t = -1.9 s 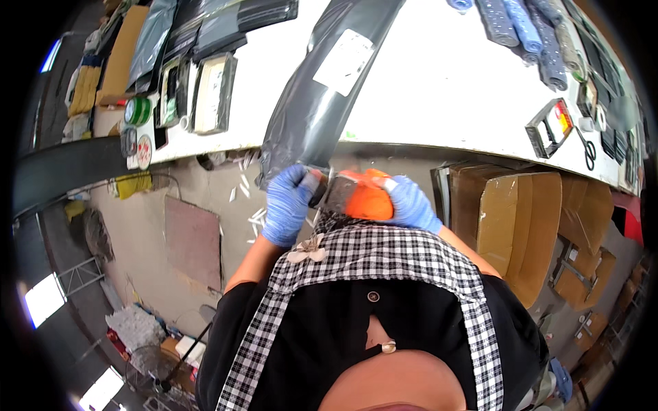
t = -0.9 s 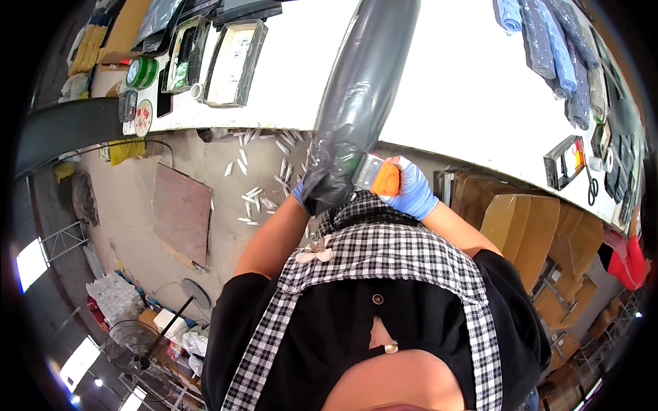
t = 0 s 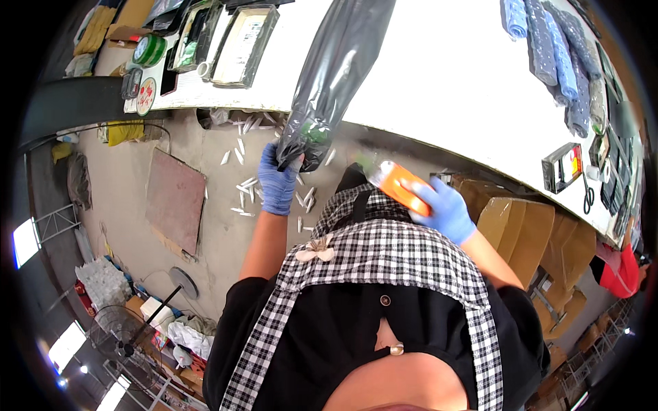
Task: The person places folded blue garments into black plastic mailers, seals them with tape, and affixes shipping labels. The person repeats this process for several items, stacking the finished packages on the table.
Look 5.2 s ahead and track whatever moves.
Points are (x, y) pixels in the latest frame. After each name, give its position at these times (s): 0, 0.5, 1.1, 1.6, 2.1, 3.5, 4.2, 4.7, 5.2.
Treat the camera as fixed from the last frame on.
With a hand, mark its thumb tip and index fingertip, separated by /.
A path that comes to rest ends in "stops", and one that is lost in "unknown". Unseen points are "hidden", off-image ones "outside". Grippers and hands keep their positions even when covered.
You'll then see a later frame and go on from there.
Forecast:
black mailer package with label: (337, 67) (319, 60) (335, 33) (362, 5) hidden hidden hidden hidden hidden
orange tape dispenser: (401, 188) (412, 166) (473, 78) stops
light blue rolled mat: (514, 16) (514, 16) (514, 16) (514, 16) (514, 16) (471, 2) (402, 59) outside (520, 15)
left hand: (298, 155)/(285, 139) (270, 144)/(252, 131) (304, 141)/(292, 98) (306, 144)/(298, 117) unknown
right hand: (413, 209)/(402, 180) (421, 167)/(412, 147) (301, 146)/(313, 101) (391, 29)/(361, 20) unknown

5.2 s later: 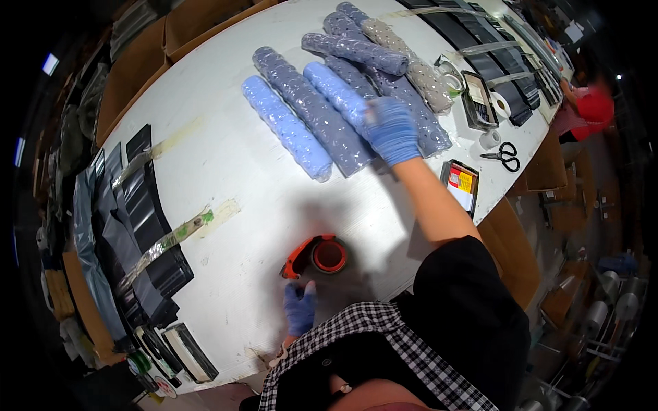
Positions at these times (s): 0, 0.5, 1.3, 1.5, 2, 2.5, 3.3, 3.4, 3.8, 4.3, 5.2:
orange tape dispenser: (317, 257) (317, 257) (325, 248) (349, 228) (402, 213) stops
long grey rolled mat: (413, 106) (409, 90) (232, 245) (199, 279) (237, 219) (283, 203) (294, 238) (308, 256) (373, 283) (378, 307) (349, 325)
short grey rolled mat: (355, 51) (363, 38) (311, 81) stops
black plastic mailer: hidden hidden hidden hidden (99, 297) (110, 269) (119, 284) (123, 289) (138, 311) (175, 284) (251, 232)
left hand: (312, 286)/(305, 287) (346, 289)/(341, 292) (209, 251)/(234, 217) (185, 287)/(203, 260) (190, 277)/(184, 254) (132, 291)/(129, 287) unknown
right hand: (368, 120)/(376, 108) (425, 111)/(423, 102) (353, 273)/(345, 251) (364, 257)/(365, 245) (268, 268)/(257, 232) (312, 249)/(319, 204) (314, 268)/(316, 233) (344, 300)/(339, 265) (401, 345)/(393, 303) (415, 361)/(397, 318) (402, 377)/(387, 340)

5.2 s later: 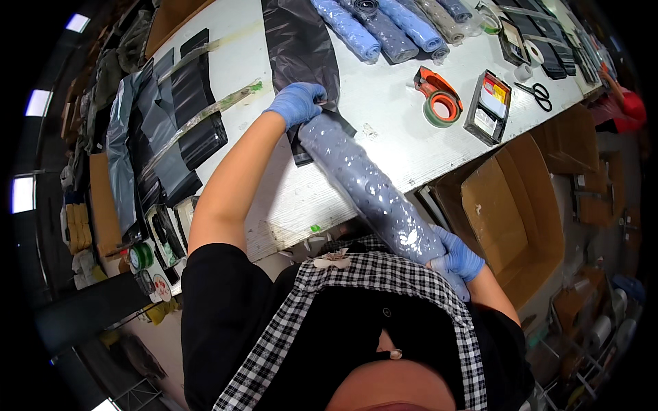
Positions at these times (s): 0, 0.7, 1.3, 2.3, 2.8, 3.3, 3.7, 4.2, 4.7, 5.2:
long grey rolled mat: (378, 197) (372, 178) (331, 177) (331, 177) (331, 177) (331, 177) (348, 170) (352, 162) hidden hidden
black plastic mailer: (303, 57) (294, 67) (280, 88) (296, 91) (314, 86) (310, 90) (312, 98) (316, 102) (281, 79) (295, 130)
small white paper card: hidden hidden hidden (473, 121) (477, 125) (360, 177) hidden hidden hidden hidden
left hand: (317, 106)/(319, 96) (320, 151)/(322, 153) (298, 179)/(295, 179) (301, 164)/(295, 168) (319, 155)/(309, 134) (318, 136)/(315, 133) (322, 145)/(315, 133) (339, 178)/(322, 167) (300, 169)/(303, 171) (300, 211)/(305, 213)
right hand: (430, 269)/(417, 228) (390, 218)/(401, 179) (347, 167)/(354, 168) (477, 125)/(479, 123) (485, 121)/(486, 122) (371, 171)/(371, 162) (351, 178)/(353, 160) (373, 210)/(366, 199) (315, 157)/(314, 152) (358, 185)/(368, 186)

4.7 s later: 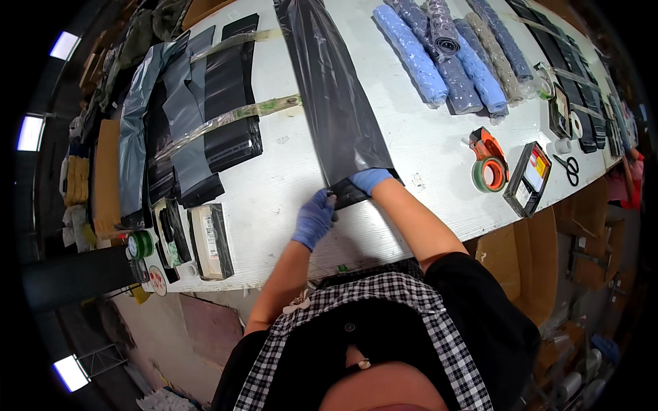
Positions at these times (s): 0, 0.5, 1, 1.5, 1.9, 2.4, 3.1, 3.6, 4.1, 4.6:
black plastic mailer: (334, 98) (343, 160) (351, 196) (352, 202) (345, 178) (350, 213) (342, 205) (338, 198) stops
white shipping label: hidden hidden (211, 245) (211, 245) (211, 245) (211, 245) (211, 245) (213, 225) (213, 227) (201, 252)
left hand: (335, 200)/(336, 200) (328, 245)/(331, 246) (334, 282)/(336, 275) (306, 262)/(312, 245) (333, 234)/(332, 234) (328, 272)/(332, 267) (239, 256)/(230, 245) (224, 244)/(219, 231) (225, 248)/(219, 234) (203, 244)/(201, 243)
right hand: (352, 190)/(352, 183) (392, 230)/(399, 231) (344, 283)/(346, 278) (463, 269)/(468, 258) (385, 233)/(382, 225) (397, 258)/(396, 264) (371, 279)/(372, 251) (364, 282)/(355, 258) unknown

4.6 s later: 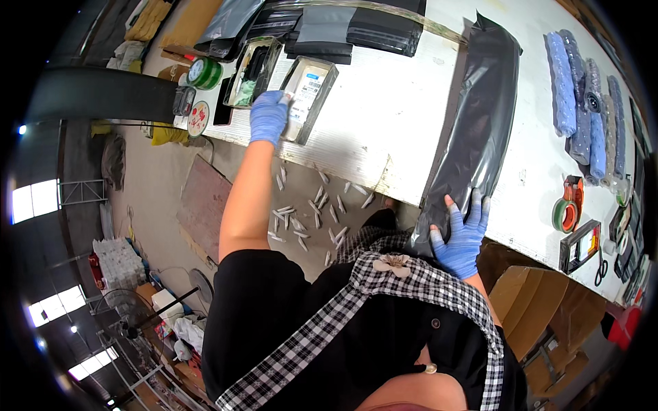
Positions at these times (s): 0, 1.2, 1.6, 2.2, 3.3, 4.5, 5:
orange tape dispenser: (568, 204) (568, 204) (568, 204) (568, 204) (568, 204) (522, 219) (456, 257)
black plastic mailer: (476, 136) (495, 149) (495, 149) (495, 149) (489, 154) (438, 152) (463, 170)
white shipping label: (287, 101) (498, 219) (484, 214) (465, 218) (506, 135) (454, 130) (473, 146)
left hand: (290, 97)/(286, 96) (443, 231)/(444, 229) (441, 234)/(441, 230) (441, 228)/(442, 225) (350, 220)/(353, 209) (355, 199)/(345, 176) (439, 184)/(446, 137)
right hand: (436, 228)/(449, 201) (493, 219)/(488, 215) (481, 216)/(474, 208) (447, 240)/(465, 220) (475, 158)/(486, 139) (524, 226)/(536, 213) (450, 272)/(475, 240)

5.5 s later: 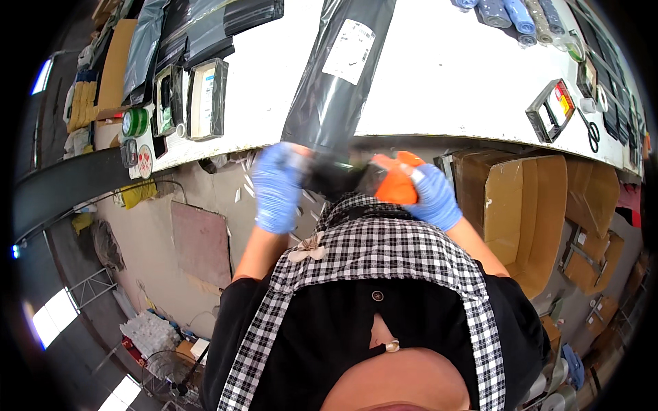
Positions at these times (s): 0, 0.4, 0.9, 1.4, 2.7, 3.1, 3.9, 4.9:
orange tape dispenser: (393, 179) (371, 170) (346, 164) (271, 160) (409, 61) (409, 61) (409, 61) (480, 84)
black plastic mailer: (336, 87) (333, 87) (313, 90) (282, 84) (266, 64) (269, 36) hidden hidden
white shipping label: (349, 51) (349, 53) hidden hidden (264, 59) (251, 58) hidden hidden
left hand: (308, 150)/(310, 154) (306, 157)/(270, 125) (306, 174)/(323, 162) (305, 173)/(266, 167) (271, 161)/(245, 134) (285, 156)/(263, 133) outside (267, 122)/(261, 111)
right hand: (397, 192)/(402, 164) (383, 184)/(383, 158) (358, 180)/(352, 145) (301, 174)/(278, 136) (326, 105)/(330, 84) (271, 98)/(273, 81) (467, 50)/(469, 39) (495, 98)/(505, 86)

